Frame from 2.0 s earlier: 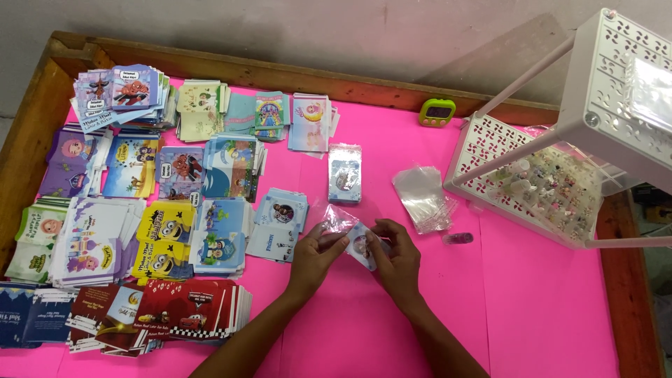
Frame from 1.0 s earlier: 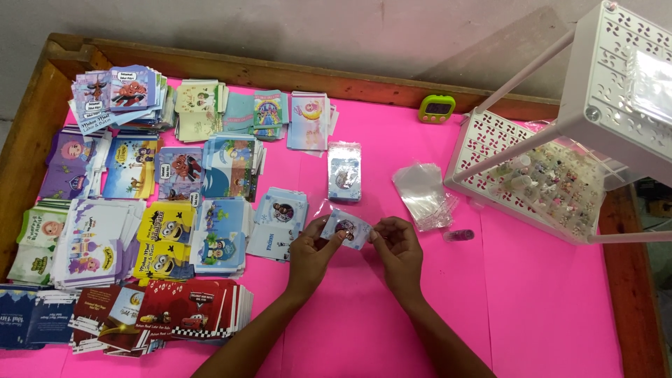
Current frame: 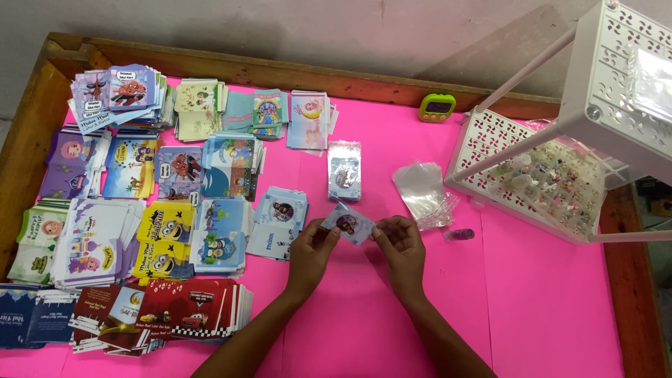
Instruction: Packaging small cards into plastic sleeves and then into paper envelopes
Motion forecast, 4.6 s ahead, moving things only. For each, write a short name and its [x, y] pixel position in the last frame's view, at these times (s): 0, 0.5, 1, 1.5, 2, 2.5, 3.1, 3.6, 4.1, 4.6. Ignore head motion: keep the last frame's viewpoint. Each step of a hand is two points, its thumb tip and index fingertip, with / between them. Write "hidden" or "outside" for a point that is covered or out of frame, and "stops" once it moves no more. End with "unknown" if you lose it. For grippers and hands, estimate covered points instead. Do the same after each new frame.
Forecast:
left hand: [338, 228]/[336, 222] [340, 228]/[339, 224] [347, 234]/[345, 226] [336, 227]/[331, 226] [338, 226]/[334, 223] [331, 226]/[330, 221] [338, 228]/[336, 228] [336, 228]/[334, 227] [337, 229]/[335, 217] [355, 243]/[345, 231]
right hand: [376, 232]/[387, 220] [370, 235]/[385, 216] [366, 235]/[387, 215] [372, 233]/[394, 213] [373, 234]/[392, 214] [374, 233]/[394, 214] [368, 234]/[393, 211] [373, 232]/[399, 211] [376, 232]/[405, 209] [359, 240]/[364, 225]

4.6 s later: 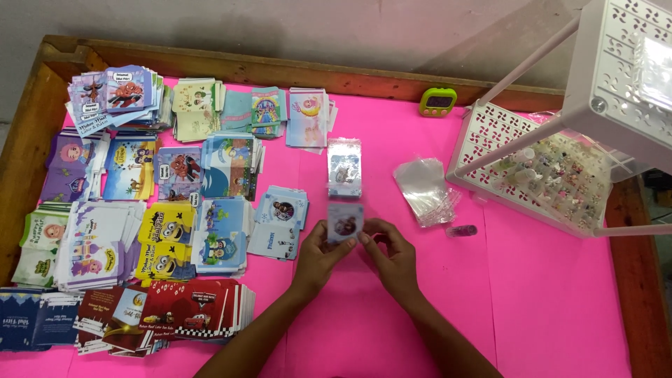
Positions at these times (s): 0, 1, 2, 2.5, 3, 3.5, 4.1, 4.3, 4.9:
small light-blue Frozen card: [345, 224] [352, 221] [362, 223] [350, 212] [363, 228] [363, 226] [367, 234] [365, 234] [371, 199]
clear plastic sleeve: [345, 219] [352, 215] [363, 217] [349, 206] [365, 221] [367, 220] [372, 229] [370, 229] [373, 193]
left hand: [356, 240]/[346, 229] [344, 230]/[343, 227] [349, 236]/[349, 234] [341, 233]/[339, 227] [344, 234]/[345, 230] [343, 232]/[345, 230] [347, 235]/[349, 231] [345, 234]/[348, 231] [336, 231]/[328, 210]
right hand: [361, 238]/[366, 222] [371, 230]/[371, 227] [355, 243]/[363, 226] [383, 226]/[389, 211] [370, 232]/[378, 215] [371, 227]/[373, 216] [378, 226]/[385, 218] [377, 226]/[383, 220] [377, 222]/[395, 206]

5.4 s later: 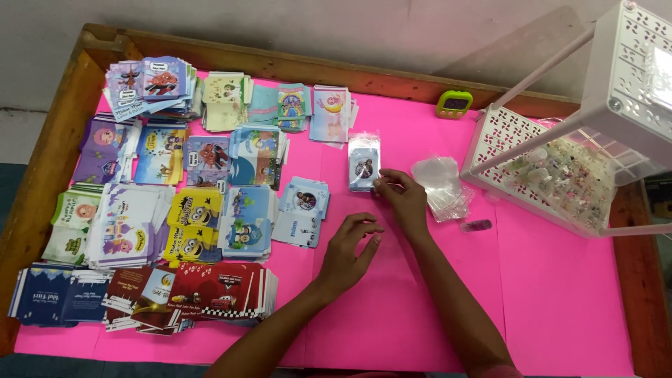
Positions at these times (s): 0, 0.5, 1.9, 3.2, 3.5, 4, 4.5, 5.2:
unfolded Frozen paper envelope with white back: [300, 213] [300, 213] [305, 208] [378, 237] stops
small purple glue tape roller: [477, 226] [477, 226] [477, 226] [477, 226] [477, 226] [419, 241] [418, 244] [399, 272]
left hand: [378, 235]/[382, 229] [376, 235]/[381, 230] [333, 210]/[321, 213] [396, 254]/[395, 231] [392, 258]/[400, 235] [389, 253]/[394, 233] stops
right hand: [374, 184]/[381, 172] [376, 183]/[387, 177] [382, 241]/[390, 252] [414, 228]/[420, 223] [475, 221]/[509, 213] [418, 246]/[422, 234] [416, 243]/[422, 239] [396, 271]/[402, 267]

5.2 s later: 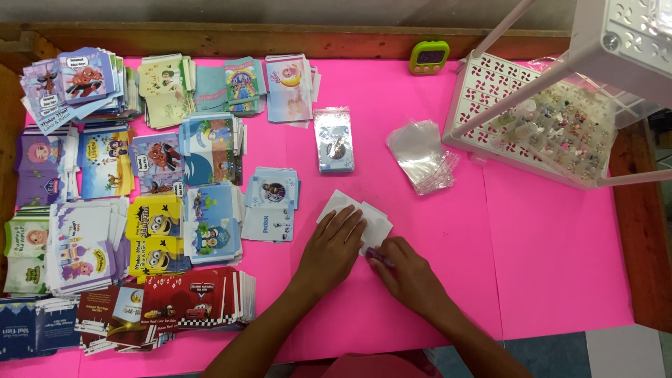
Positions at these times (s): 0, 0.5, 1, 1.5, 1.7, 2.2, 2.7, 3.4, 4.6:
small purple glue tape roller: [379, 256] [369, 208] [372, 207] [375, 256] [397, 224] [387, 218] [374, 211] [389, 245] [371, 212]
right hand: [370, 261]/[377, 255] [362, 211]/[369, 207] [364, 210]/[372, 206] [372, 262]/[374, 254] [390, 229]/[397, 224] [382, 225]/[387, 220] [368, 216]/[373, 209] [377, 246]/[382, 238] [361, 215]/[369, 209]

